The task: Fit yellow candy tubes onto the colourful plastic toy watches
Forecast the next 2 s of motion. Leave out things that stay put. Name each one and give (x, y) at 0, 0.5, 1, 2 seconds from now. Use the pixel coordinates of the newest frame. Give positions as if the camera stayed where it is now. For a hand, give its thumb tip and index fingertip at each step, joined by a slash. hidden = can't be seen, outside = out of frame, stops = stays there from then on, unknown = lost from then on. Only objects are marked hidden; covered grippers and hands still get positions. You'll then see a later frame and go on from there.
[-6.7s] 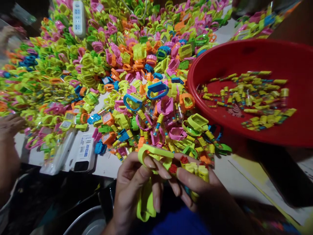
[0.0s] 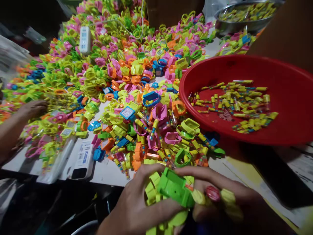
bunch of yellow candy tubes: (216, 199) hidden hidden outside
second bunch of yellow toy watches: (160, 202) (150, 200) (141, 215) outside
green toy watch: (175, 187) (173, 169) (164, 206) outside
left hand: (177, 226)/(173, 183) (166, 200)/(170, 185) (153, 226)/(161, 198) outside

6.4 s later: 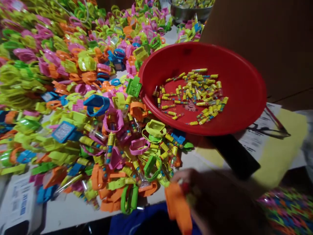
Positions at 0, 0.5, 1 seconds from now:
bunch of yellow candy tubes: hidden (179, 169) (157, 225)

